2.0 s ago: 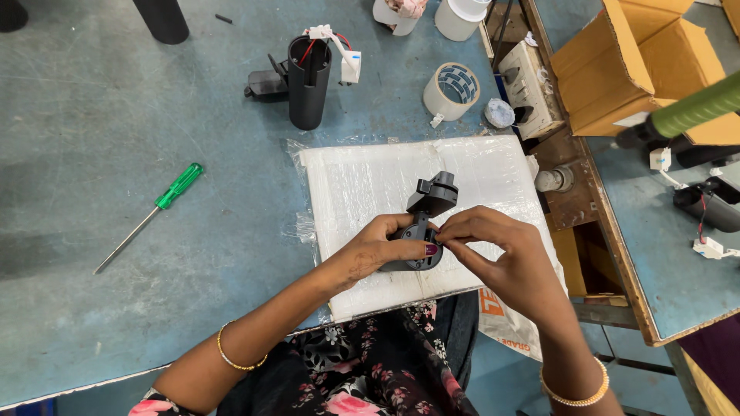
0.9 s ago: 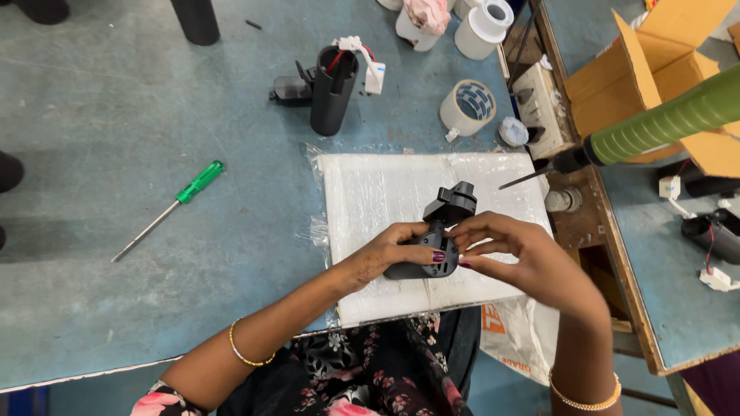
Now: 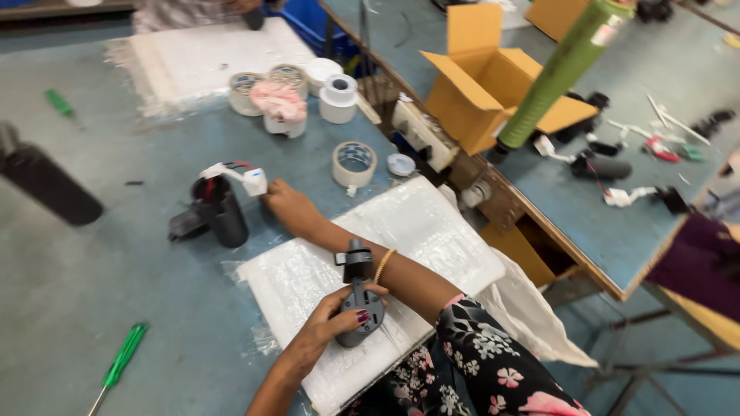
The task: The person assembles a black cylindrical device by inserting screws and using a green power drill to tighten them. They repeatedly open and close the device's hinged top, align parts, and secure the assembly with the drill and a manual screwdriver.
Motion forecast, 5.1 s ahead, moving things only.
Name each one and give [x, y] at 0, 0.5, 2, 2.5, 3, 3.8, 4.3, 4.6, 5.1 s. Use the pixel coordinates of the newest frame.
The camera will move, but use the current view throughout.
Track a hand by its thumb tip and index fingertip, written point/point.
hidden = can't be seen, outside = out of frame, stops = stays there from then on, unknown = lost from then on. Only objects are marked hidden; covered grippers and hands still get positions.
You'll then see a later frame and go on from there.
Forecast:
small black screw: hidden hidden [372, 237] [388, 249] hidden hidden hidden hidden hidden
left hand: [357, 316]/[381, 293] [352, 318]/[375, 296] [362, 311]/[381, 290] [363, 312]/[383, 291] [367, 306]/[380, 289] stops
right hand: [270, 205]/[263, 198] [280, 206]/[276, 202] [375, 242]/[372, 235] [402, 251]/[397, 244] [362, 304]/[354, 295] [366, 300]/[355, 300] [405, 237]/[399, 223] [393, 244]/[390, 239] [389, 247]/[386, 238]

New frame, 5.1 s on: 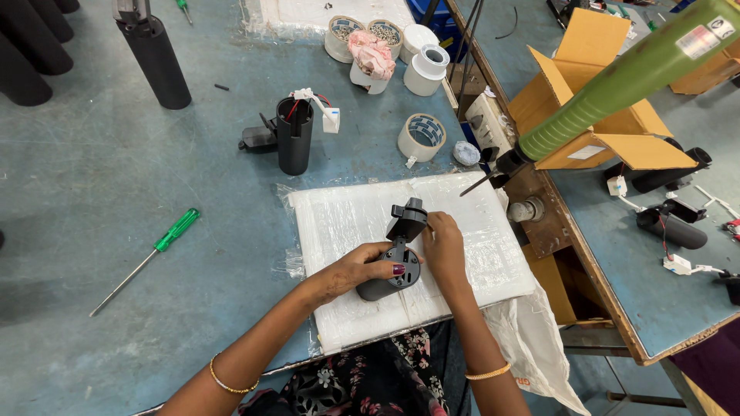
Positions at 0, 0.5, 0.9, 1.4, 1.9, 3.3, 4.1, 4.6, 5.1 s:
green power drill: [619, 87] [619, 87] [619, 87] [619, 87] [619, 87] [599, 157] [578, 160] [582, 166] [580, 177]
small black screw: hidden hidden [442, 244] [405, 281] [405, 279] hidden hidden hidden hidden
left hand: [395, 270]/[414, 262] [399, 271]/[414, 262] [402, 270]/[415, 262] [404, 269]/[413, 265] stops
right hand: [426, 228]/[426, 219] [429, 227]/[431, 218] [451, 252]/[450, 241] [412, 290]/[410, 279] [412, 294]/[409, 282] [730, 149]/[596, 139] [725, 165]/[570, 154] [715, 173]/[568, 153] [694, 185]/[558, 167]

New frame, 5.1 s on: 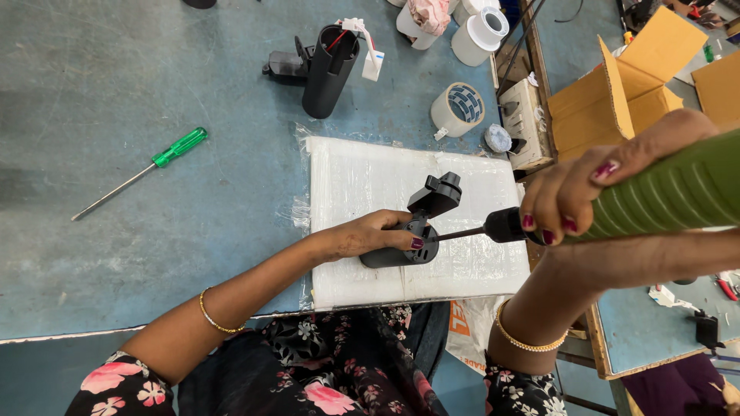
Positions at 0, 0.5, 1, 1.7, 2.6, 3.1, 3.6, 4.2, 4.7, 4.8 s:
black cylindrical device with hinged top: [412, 231] [413, 230] [414, 230] [414, 232] [416, 228] [417, 227] [413, 229] [406, 228] [398, 242] [397, 253]
green power drill: [661, 194] [683, 173] [658, 143] [645, 139] [623, 132] [677, 186] [675, 173] [665, 172] [633, 204] [627, 211]
left hand: [415, 242]/[420, 239] [416, 240]/[423, 238] [419, 239]/[424, 240] [418, 254]/[417, 245] [405, 271]/[408, 248] [407, 270]/[412, 244] [405, 276]/[421, 235] [387, 250]/[409, 223] [377, 286]/[408, 249] [375, 294]/[409, 259]
right hand: outside/[617, 177] outside/[645, 155] outside/[617, 144] outside/[587, 121] outside/[551, 144] outside/[641, 170] outside/[646, 156] [708, 224]/[585, 194] [648, 249]/[551, 215] [650, 254]/[549, 222]

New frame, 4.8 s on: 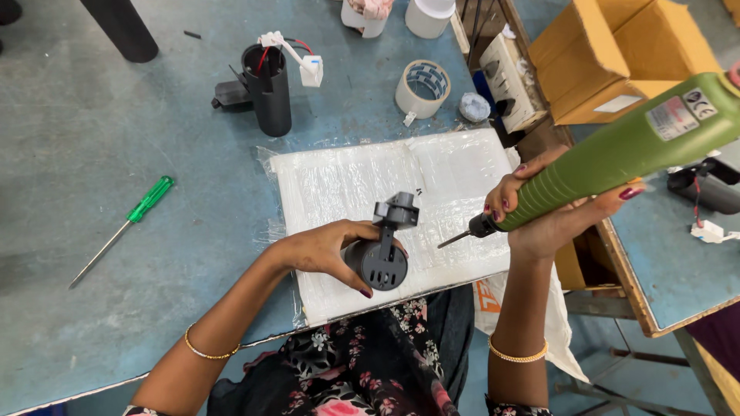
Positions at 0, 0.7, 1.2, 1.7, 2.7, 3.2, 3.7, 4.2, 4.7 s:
black cylindrical device with hinged top: [382, 252] [389, 277] [391, 273] [394, 256] [397, 234] [397, 235] [399, 234] [400, 232] [382, 230]
green power drill: [613, 156] [594, 273] [600, 265] [630, 237] [631, 212] [628, 218] [615, 238] [602, 217] [663, 123]
left hand: [365, 298]/[397, 254] [364, 316]/[408, 277] [369, 310]/[409, 271] [376, 299]/[405, 253] [380, 279]/[402, 235] [382, 281]/[403, 238] [391, 280]/[405, 240] [392, 277]/[405, 242] [379, 275]/[391, 238]
right hand: [641, 201]/[529, 187] [722, 266]/[590, 260] [585, 238]/[546, 259] [656, 228]/[619, 197] [686, 242]/[589, 180] [672, 245]/[583, 182] [626, 208]/[534, 239] [617, 208]/[514, 230] [724, 184]/[479, 205]

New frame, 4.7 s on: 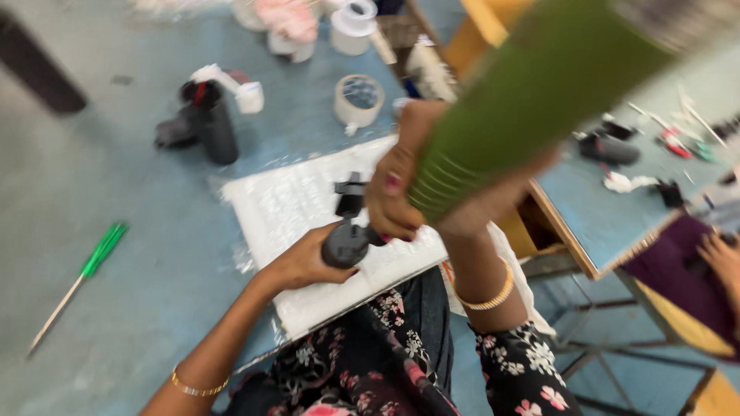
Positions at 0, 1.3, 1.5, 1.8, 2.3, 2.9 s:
black cylindrical device with hinged top: [347, 235] [324, 234] [322, 236] [326, 235] [312, 236] [309, 217]
green power drill: [538, 92] [531, 70] stops
left hand: [352, 276]/[357, 241] [326, 270]/[327, 249] [324, 269]/[325, 251] [327, 263]/[332, 242] [327, 262]/[322, 225] [323, 248]/[330, 216]
right hand: [574, 126]/[415, 180] [323, 214]/[334, 190] [323, 219]/[329, 191] [315, 266]/[331, 189] [319, 261]/[323, 227] [375, 215]/[385, 196]

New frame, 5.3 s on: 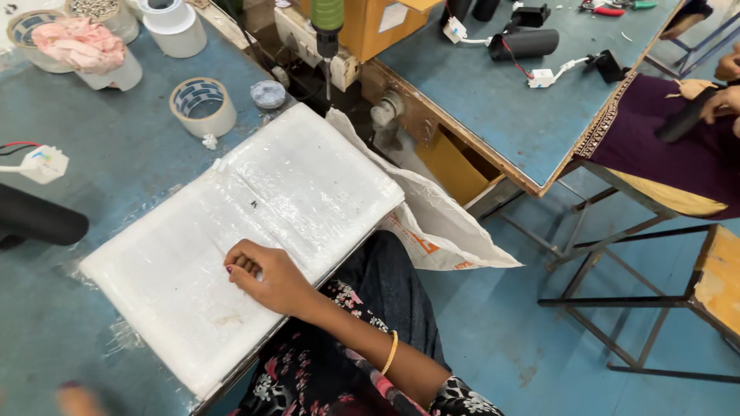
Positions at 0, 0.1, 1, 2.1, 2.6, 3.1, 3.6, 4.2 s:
black cylindrical device with hinged top: [688, 116] [688, 116] [688, 116] [688, 116] [688, 116] [564, 94] [499, 136] outside
right hand: [231, 273]/[229, 268] [230, 274]/[228, 269] [250, 250]/[248, 244] [240, 250]/[249, 211] [322, 251]/[320, 231] [542, 102]/[594, 84] [495, 140]/[538, 127] [230, 303]/[231, 263]

